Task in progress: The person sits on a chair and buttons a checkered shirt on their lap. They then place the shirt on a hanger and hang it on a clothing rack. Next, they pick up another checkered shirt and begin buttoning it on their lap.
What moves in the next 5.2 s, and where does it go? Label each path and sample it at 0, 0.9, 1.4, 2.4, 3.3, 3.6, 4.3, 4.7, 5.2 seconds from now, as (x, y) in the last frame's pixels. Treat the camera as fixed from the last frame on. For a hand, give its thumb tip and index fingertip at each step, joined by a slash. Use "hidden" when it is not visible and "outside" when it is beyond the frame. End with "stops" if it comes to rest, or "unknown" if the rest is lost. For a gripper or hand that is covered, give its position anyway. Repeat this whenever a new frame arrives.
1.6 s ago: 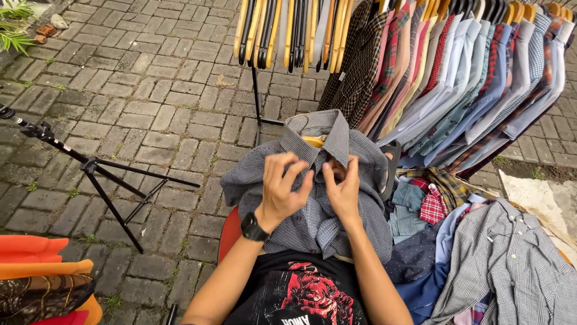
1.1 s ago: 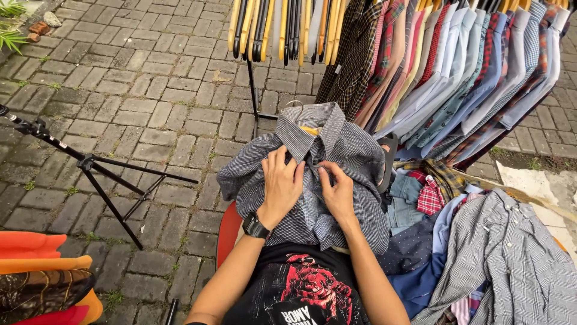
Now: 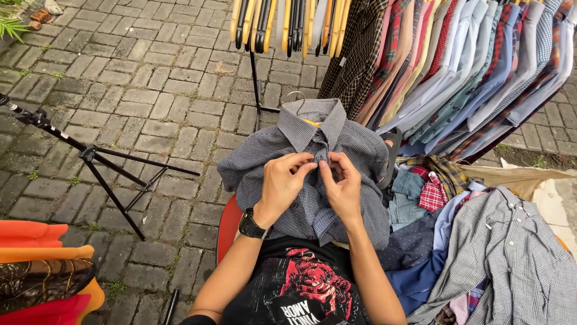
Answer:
left hand: (315, 163)/(315, 157) (312, 165)/(314, 159) (311, 168)/(312, 163) (306, 163)/(301, 151) (299, 172)/(307, 154) (289, 177)/(289, 177) (290, 176)/(289, 176) (307, 182)/(309, 182) (314, 187)/(310, 186)
right hand: (322, 162)/(323, 157) (317, 167)/(319, 161) (311, 167)/(314, 163) (315, 162)/(312, 161) (305, 187)/(312, 170) (322, 185)/(318, 181) (319, 182)/(322, 177) (317, 183)/(317, 178) (334, 182)/(334, 177)

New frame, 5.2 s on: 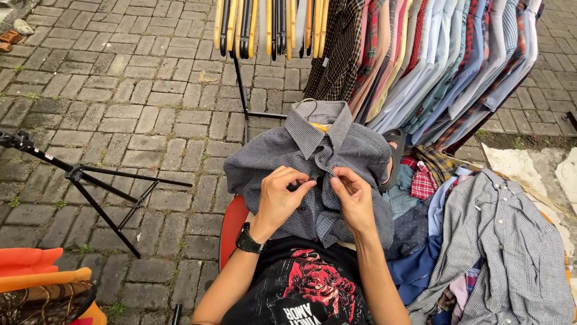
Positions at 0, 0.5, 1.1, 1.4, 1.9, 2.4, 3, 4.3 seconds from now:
dark checkered shirt with wooden hanger: (315, 175) (313, 175) (313, 173) (311, 173) (308, 172) (307, 171) stops
left hand: (314, 182)/(310, 181) (311, 179)/(313, 177) (313, 184)/(316, 184) (310, 184)/(313, 185) (307, 184)/(306, 186) (305, 181)/(306, 178) (300, 210)/(297, 205) (309, 213)/(307, 212)
right hand: (332, 177)/(331, 172) (320, 180)/(319, 173) (314, 189)/(315, 183) (313, 187)/(315, 183) (313, 183)/(311, 183) (308, 209)/(311, 188) (324, 201)/(322, 191) (326, 212)/(327, 194)

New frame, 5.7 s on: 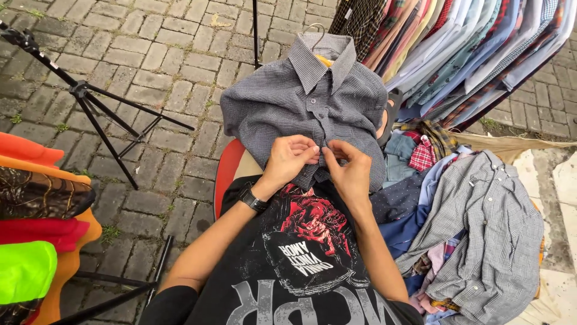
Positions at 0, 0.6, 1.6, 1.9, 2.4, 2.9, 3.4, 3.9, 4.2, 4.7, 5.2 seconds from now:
left hand: (318, 149)/(318, 147) (321, 151)/(319, 150) (315, 148)/(313, 151) (314, 142)/(314, 145) (318, 143)/(315, 147) (298, 142)/(304, 140) (296, 168)/(294, 169) (306, 163)/(312, 160) (318, 168)/(321, 161) (320, 169)/(324, 163) (318, 162)/(320, 160)
right hand: (324, 148)/(327, 143) (328, 152)/(324, 151) (320, 153)/(319, 154) (334, 146)/(336, 142) (326, 147)/(324, 147) (315, 169)/(320, 152) (332, 166)/(337, 163) (335, 162)/(338, 156) (336, 168)/(338, 168) (348, 164)/(349, 165) (328, 165)/(330, 168)

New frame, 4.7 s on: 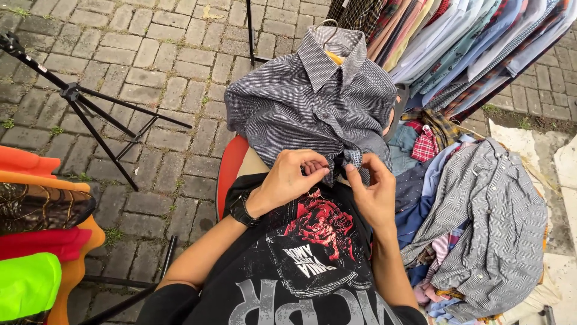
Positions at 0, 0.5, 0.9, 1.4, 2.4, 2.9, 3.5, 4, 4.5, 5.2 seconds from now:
left hand: (325, 171)/(329, 165) (323, 164)/(325, 162) (321, 165)/(323, 167) (320, 162)/(326, 160) (317, 164)/(319, 161) (318, 164)/(321, 160) (316, 158)/(316, 162) (309, 178)/(318, 153) (316, 163)/(317, 138) (319, 166)/(319, 162)
right hand: (354, 165)/(354, 166) (333, 167)/(336, 170) (338, 168)/(330, 173) (326, 166)/(330, 165) (320, 167)/(321, 165) (321, 165)/(320, 167) (326, 160)/(324, 162) (327, 162)/(326, 146) (338, 161)/(333, 157) (326, 177)/(334, 155)

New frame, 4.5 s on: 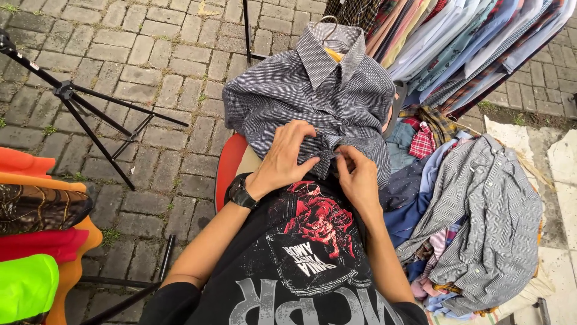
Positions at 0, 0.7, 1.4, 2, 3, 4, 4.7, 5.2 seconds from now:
left hand: (316, 160)/(318, 134) (319, 162)/(319, 158) (318, 158)/(317, 159) (317, 160)/(307, 142) (319, 157)/(323, 152) (329, 155)/(328, 153) (322, 140)/(320, 132) (339, 130)/(338, 120)
right hand: (338, 157)/(334, 153) (326, 173)/(334, 151) (330, 159)/(333, 152) (322, 161)/(324, 154) (322, 160)/(326, 152) (333, 156)/(331, 154) (332, 138)/(331, 133) (345, 146)/(356, 140)

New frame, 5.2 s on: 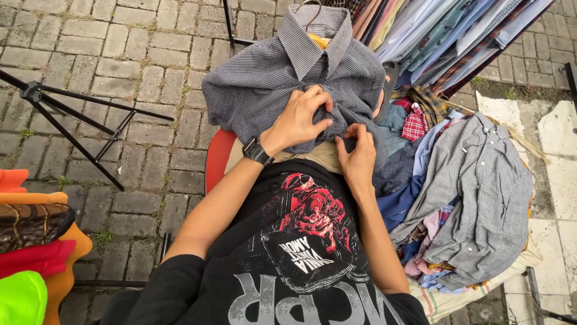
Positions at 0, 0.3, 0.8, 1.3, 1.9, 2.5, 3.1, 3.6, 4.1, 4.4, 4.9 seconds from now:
dark checkered shirt with wooden hanger: (302, 90) (302, 89) (310, 96) (307, 102) (358, 9) outside outside outside outside outside outside
left hand: (330, 123)/(329, 112) (325, 135)/(323, 122) (317, 140)/(325, 127) (284, 53)/(278, 49) outside outside outside outside outside/(351, 10) (387, 3)/outside unknown
right hand: (338, 139)/(348, 132) (331, 136)/(338, 134) (360, 147)/(350, 146) (344, 70)/(343, 56) outside outside outside unknown

